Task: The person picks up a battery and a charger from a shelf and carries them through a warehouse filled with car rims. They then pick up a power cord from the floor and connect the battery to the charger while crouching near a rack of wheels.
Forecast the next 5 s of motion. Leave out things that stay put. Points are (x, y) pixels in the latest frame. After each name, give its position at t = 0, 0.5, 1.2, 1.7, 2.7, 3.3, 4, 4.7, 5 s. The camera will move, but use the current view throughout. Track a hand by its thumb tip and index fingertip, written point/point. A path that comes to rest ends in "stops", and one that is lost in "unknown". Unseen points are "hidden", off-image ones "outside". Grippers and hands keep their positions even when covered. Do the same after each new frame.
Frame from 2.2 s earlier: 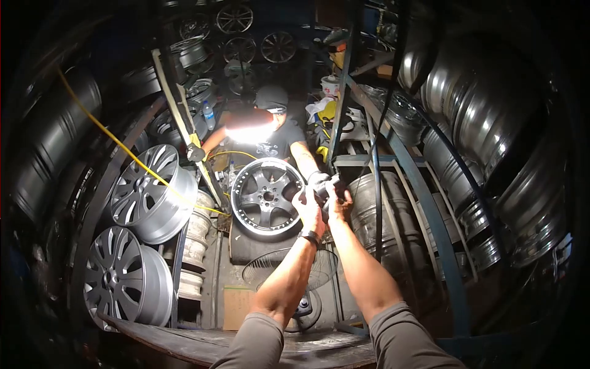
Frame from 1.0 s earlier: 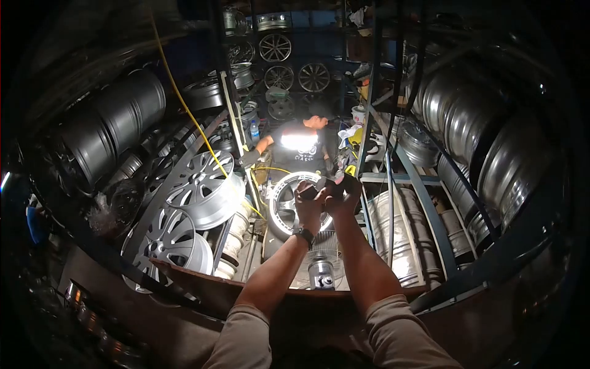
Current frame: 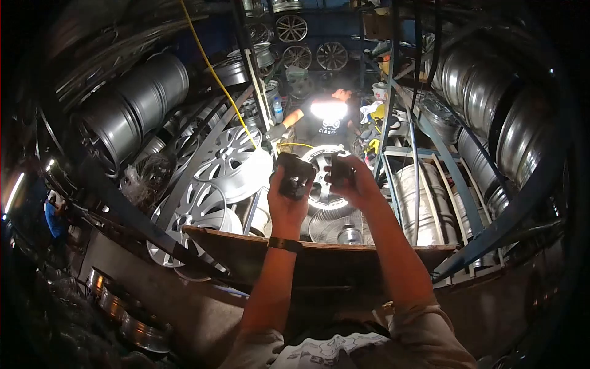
bunch of black tool batteries: (294, 175) (290, 190) (256, 248) (261, 258) (254, 275) (254, 272) (257, 280) (265, 276) (262, 264)
black tool battery: (341, 172) (328, 164) (324, 217) (308, 231) hidden hidden hidden hidden hidden
left hand: (278, 169)/(285, 161) (297, 191)/(277, 180) (262, 241)/(256, 226) (248, 247)/(260, 237) (236, 264)/(254, 246) (246, 276)/(248, 249) (231, 285)/(247, 260) (243, 286)/(246, 260) (255, 274)/(247, 245)
right hand: (344, 158)/(333, 161) (314, 172)/(315, 168) (311, 221)/(305, 206) (290, 245)/(292, 227) (264, 279)/(250, 256) (267, 298)/(258, 275) (264, 299)/(254, 251) (285, 296)/(264, 248) (311, 255)/(297, 225)

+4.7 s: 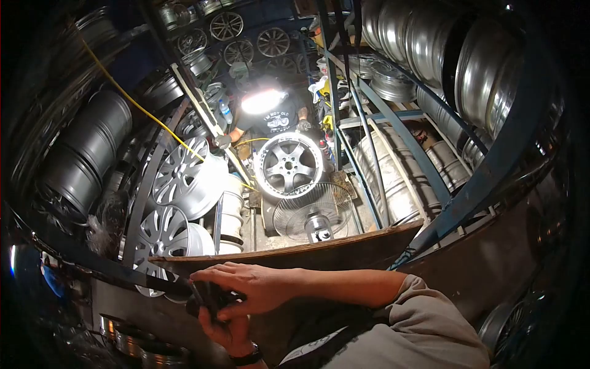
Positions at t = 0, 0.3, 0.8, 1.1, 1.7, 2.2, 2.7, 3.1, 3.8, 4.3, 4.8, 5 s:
bunch of black tool batteries: (210, 297) (204, 286) (203, 233) (204, 229) (209, 234) (211, 237) (211, 233) (212, 231) (210, 230) (204, 230) (193, 246) (210, 296)
black tool battery: hidden hidden hidden hidden (306, 143) (309, 150) (318, 138) (318, 136) (313, 153) (344, 213) (352, 225) (369, 204)
left hand: (197, 309)/(198, 282) (198, 298)/(188, 271) (199, 232)/(182, 221) (198, 229)/(189, 220) (199, 234)/(194, 222) (201, 240)/(195, 226) (205, 238)/(199, 223) (207, 235)/(200, 220) (204, 233)/(202, 216) (196, 234)/(192, 219) (187, 254)/(186, 231) (203, 308)/(189, 280)
right hand: (226, 317)/(194, 275) (247, 271)/(228, 242) (294, 230)/(286, 214) (296, 214)/(292, 201) (320, 147)/(323, 154) (307, 151)/(310, 155) (327, 132)/(317, 140) (323, 123)/(322, 136) (314, 134)/(312, 141) (345, 222)/(349, 203) (347, 238)/(345, 216) (356, 216)/(361, 201)

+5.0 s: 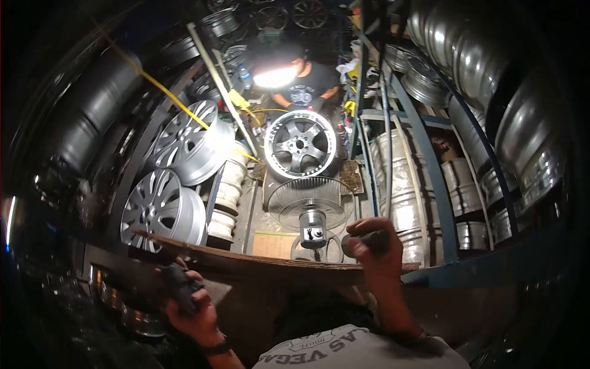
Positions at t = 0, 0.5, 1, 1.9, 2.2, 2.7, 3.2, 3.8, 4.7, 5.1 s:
bunch of black tool batteries: (180, 288) (224, 314) (201, 335) (185, 334) (184, 333) (188, 334) (169, 336) (111, 320) (74, 275) (63, 256)
black tool battery: (363, 244) (205, 320) hidden hidden hidden hidden hidden hidden hidden hidden
left hand: (171, 301)/(163, 267) (239, 321)/(230, 305) (208, 333)/(202, 319) (177, 335)/(185, 315) (179, 335)/(185, 312) (187, 342)/(185, 317) (187, 341)/(186, 329) (110, 330)/(110, 316) (72, 279)/(75, 275) (61, 259)/(63, 256)
right hand: (347, 245)/(358, 229) (224, 325)/(200, 316) (195, 357)/(178, 347) (187, 349)/(172, 340) (188, 351)/(165, 334) (192, 346)/(168, 332) (158, 343)/(145, 331) (100, 293)/(103, 298) (83, 247)/(85, 248) (75, 233)/(76, 234)

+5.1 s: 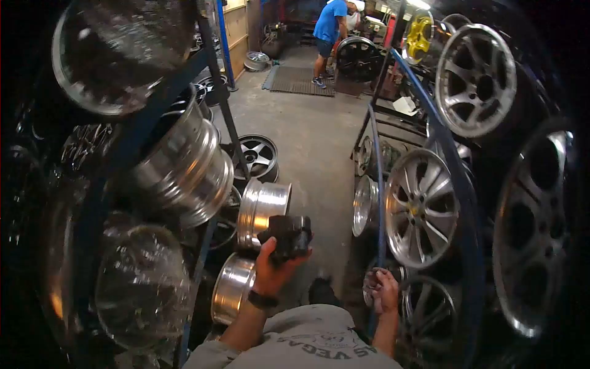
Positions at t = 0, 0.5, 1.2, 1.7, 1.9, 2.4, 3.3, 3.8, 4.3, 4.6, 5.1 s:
bunch of black tool batteries: (288, 236) (315, 106) (356, 54) (397, 61) (414, 70) (450, 86) (500, 119) (524, 148) (536, 181) (545, 201) (553, 242)
left hand: (270, 239)/(289, 224) (307, 102)/(309, 102) (355, 49)/(358, 54) (395, 56)/(400, 65) (413, 65)/(416, 73) (449, 82)/(451, 89) (499, 117)/(501, 121) (523, 145)/(524, 151) (537, 179)/(537, 185) (546, 198)/(545, 206) (554, 239)/(553, 247)
right hand: (380, 273)/(376, 269) (368, 117)/(364, 118) (395, 98)/(394, 101) (384, 103)/(383, 107) (376, 113)/(378, 122) (422, 131)/(419, 137) (512, 134)/(512, 137) (514, 161)/(512, 163) (518, 189)/(516, 190) (514, 201)/(512, 202) (508, 241)/(508, 240)

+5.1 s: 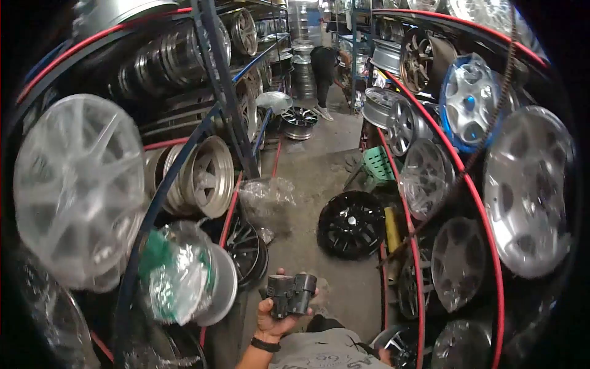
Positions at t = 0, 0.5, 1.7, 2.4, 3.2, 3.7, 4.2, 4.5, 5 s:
bunch of black tool batteries: (289, 294) (278, 138) (321, 67) (339, 65) (355, 59) (351, 57) (346, 57) stops
left hand: (268, 304)/(283, 271) (265, 137)/(272, 132) (316, 63)/(321, 67) (339, 64)/(341, 64) (354, 63)/(354, 57) (349, 62)/(352, 55) (343, 60)/(349, 58) stops
right hand: (379, 344)/(376, 346) (363, 215)/(361, 217) (356, 128)/(355, 131) (350, 67)/(353, 70) (360, 57)/(360, 60) (357, 55)/(357, 58) (346, 53)/(351, 56) (350, 55)/(352, 57) (351, 57)/(352, 61)

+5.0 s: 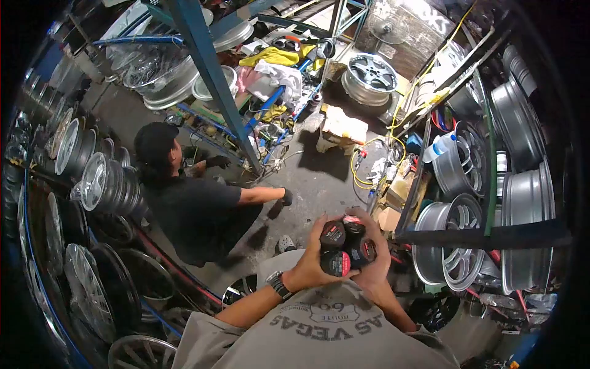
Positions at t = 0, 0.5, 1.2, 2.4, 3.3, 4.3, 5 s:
bunch of black tool batteries: (346, 245) (333, 243) (362, 243) (363, 261) (316, 271) (307, 287) (300, 291)
left hand: (353, 272)/(329, 216) (340, 271)/(322, 210) (370, 264)/(353, 215) (368, 281)/(353, 233) (315, 286)/(312, 257) (309, 305)/(297, 269) (300, 312)/(285, 272)
right hand: (375, 231)/(354, 212) (375, 230)/(359, 214) (394, 210)/(380, 208) (392, 200)/(382, 199) (394, 211)/(384, 209) stops

